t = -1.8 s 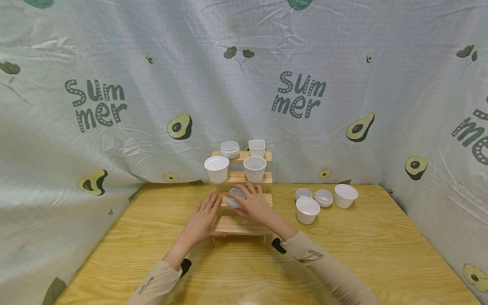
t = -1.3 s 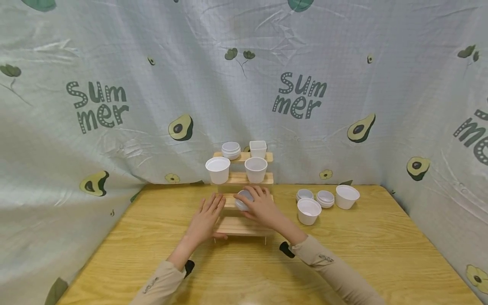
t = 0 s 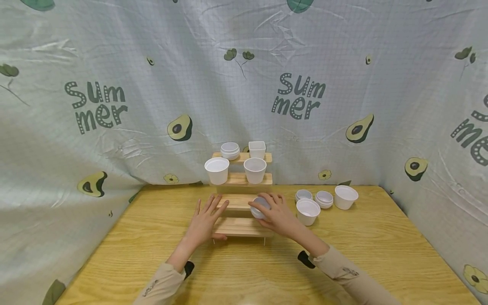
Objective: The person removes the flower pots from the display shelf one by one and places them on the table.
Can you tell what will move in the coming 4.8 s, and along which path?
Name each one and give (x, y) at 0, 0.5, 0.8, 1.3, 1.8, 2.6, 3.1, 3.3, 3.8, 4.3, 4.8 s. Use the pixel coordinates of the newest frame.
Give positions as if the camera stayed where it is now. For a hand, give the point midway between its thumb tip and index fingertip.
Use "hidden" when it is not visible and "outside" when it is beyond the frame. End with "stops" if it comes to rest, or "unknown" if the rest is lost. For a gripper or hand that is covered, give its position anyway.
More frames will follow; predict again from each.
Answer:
small round ribbed white pot: (260, 208) (272, 210) (281, 213) (295, 218) (309, 221) (328, 220) (332, 217) (331, 216) (328, 214) stops
right hand: (250, 212) (262, 214) (270, 215) (286, 221) (302, 222) (321, 220) (325, 216) (324, 216) (322, 214) stops

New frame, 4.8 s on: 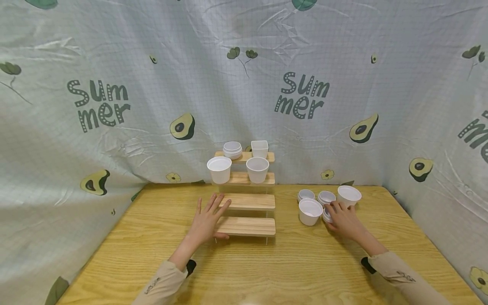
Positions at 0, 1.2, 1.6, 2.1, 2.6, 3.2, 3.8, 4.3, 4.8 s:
right hand: (322, 214) (325, 211) (317, 203) (301, 198) (281, 186) (260, 172) (248, 168) (243, 168) (243, 169)

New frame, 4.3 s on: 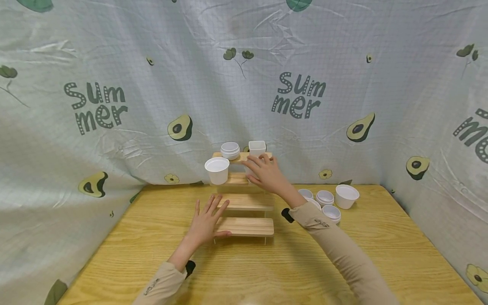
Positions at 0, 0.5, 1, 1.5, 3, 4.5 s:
round tapered white pot: (255, 170) (255, 170) (255, 171) (255, 172) (262, 178) (294, 201)
right hand: (240, 169) (240, 169) (241, 169) (240, 170) (249, 180) (280, 204)

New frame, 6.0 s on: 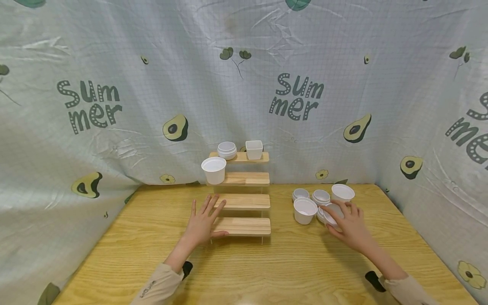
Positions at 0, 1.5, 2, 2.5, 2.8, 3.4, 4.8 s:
round tapered white pot: (335, 215) (352, 214) stops
right hand: (320, 215) (339, 211) (338, 212) (337, 212) (337, 211) (337, 210) (307, 196)

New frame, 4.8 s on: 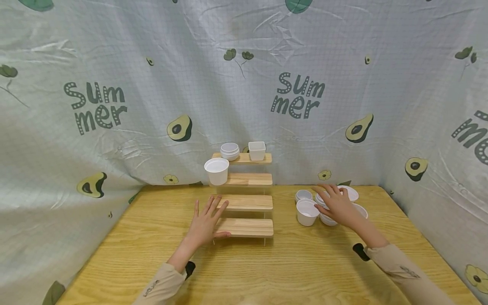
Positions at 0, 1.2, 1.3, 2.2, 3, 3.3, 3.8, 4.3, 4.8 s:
right hand: (310, 197) (268, 166) (266, 163) (245, 156) (245, 155) (245, 156) (246, 155) (247, 156) (247, 159)

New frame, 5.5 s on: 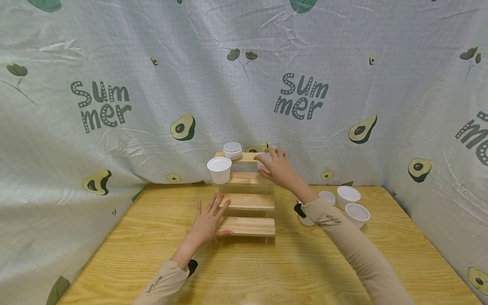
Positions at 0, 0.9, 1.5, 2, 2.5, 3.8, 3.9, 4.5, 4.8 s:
square white pot: (264, 163) (274, 181) (285, 196) (297, 208) (307, 216) (309, 228) stops
right hand: (253, 164) (264, 185) (275, 201) (286, 213) (294, 219) (300, 228) stops

